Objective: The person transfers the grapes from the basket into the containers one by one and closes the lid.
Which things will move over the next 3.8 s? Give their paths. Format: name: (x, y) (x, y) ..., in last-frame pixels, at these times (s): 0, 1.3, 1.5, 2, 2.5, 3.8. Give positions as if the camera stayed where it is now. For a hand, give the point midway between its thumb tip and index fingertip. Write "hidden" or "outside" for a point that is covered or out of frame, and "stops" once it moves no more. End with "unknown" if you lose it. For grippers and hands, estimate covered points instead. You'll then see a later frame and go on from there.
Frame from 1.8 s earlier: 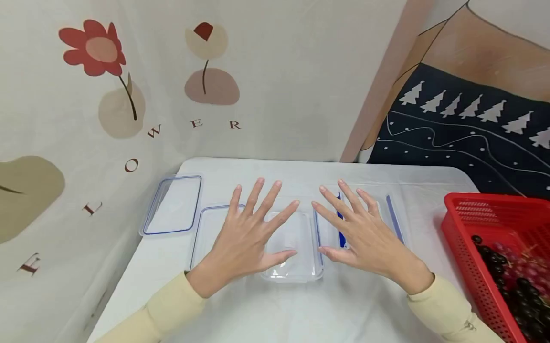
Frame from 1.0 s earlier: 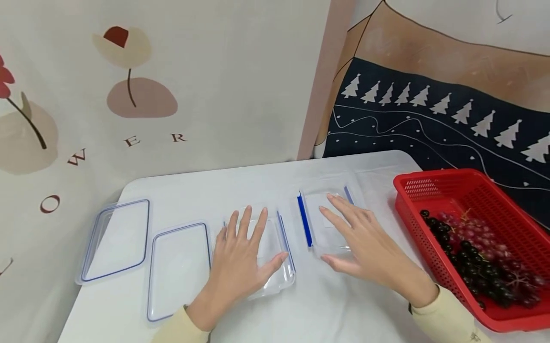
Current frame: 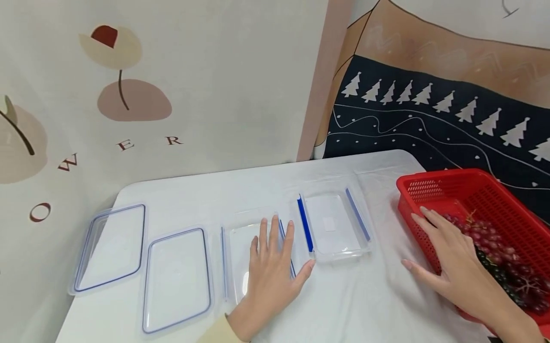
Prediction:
wide bunch of black grapes: (493, 270) hidden hidden (471, 271) (468, 269) (506, 272)
left hand: (296, 243) (309, 243) stops
right hand: (401, 240) (449, 241) (447, 250) (449, 267) (450, 272) (532, 229)

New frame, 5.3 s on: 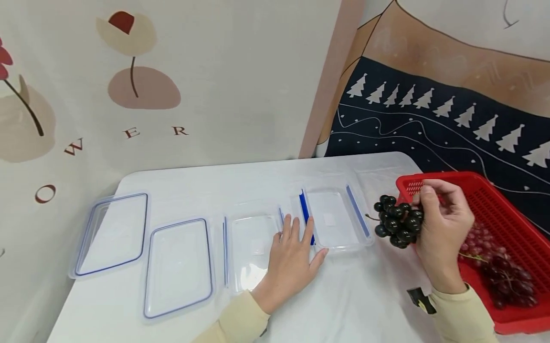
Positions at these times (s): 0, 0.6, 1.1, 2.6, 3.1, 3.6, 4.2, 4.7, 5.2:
wide bunch of black grapes: (400, 221) (349, 207) (330, 204) (332, 225) (333, 224) (324, 209) (321, 205) (325, 208) (328, 212)
right hand: (420, 184) (356, 173) (328, 175) (320, 206) (320, 208) (319, 192) (317, 192) (316, 201) (318, 211)

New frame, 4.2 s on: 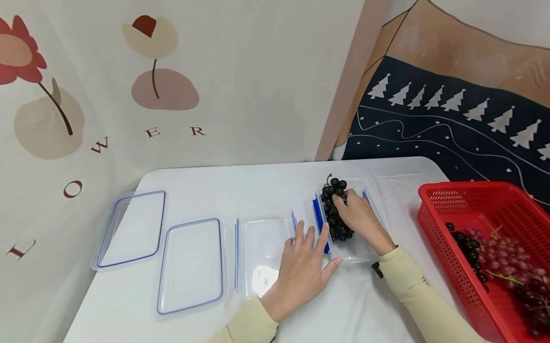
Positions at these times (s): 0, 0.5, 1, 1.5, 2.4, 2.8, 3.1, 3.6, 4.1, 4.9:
wide bunch of black grapes: (336, 211) (340, 213) (343, 218) (341, 213) (348, 217) (350, 217) (352, 217) (353, 217) (349, 215) (352, 218)
right hand: (332, 196) (331, 206) (333, 216) (340, 203) (351, 222) (353, 212) (359, 218) (359, 217) (335, 219) (345, 218)

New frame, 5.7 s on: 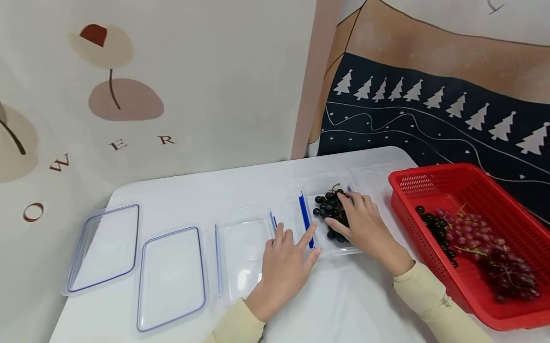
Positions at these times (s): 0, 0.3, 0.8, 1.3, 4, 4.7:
long bunch of black grapes: (438, 232) (438, 232) (438, 232) (438, 232) hidden (435, 202)
right hand: (328, 207) (346, 213) (375, 210) (401, 205) unknown

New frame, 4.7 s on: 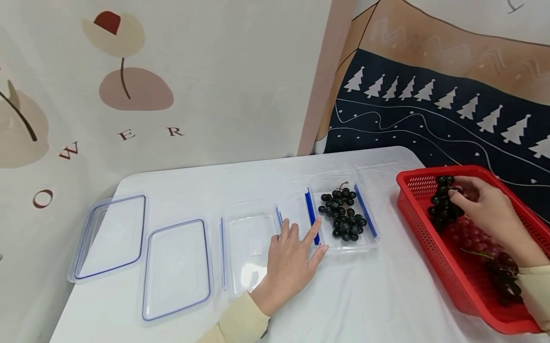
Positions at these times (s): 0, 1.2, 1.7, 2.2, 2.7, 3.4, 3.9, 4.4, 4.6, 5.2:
long bunch of black grapes: (443, 204) (450, 183) (422, 186) (381, 192) (359, 202) (342, 214) (331, 213) (327, 214) stops
right hand: (448, 187) (478, 159) (444, 162) (399, 168) (373, 178) (344, 191) (328, 189) (325, 186) (327, 186) (326, 211)

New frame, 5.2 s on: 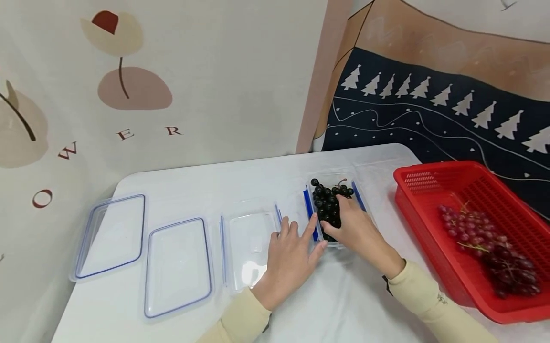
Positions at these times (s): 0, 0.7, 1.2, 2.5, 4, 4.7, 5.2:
right hand: (325, 208) (327, 203) (326, 204) (333, 215) (314, 193) (309, 194) (312, 186)

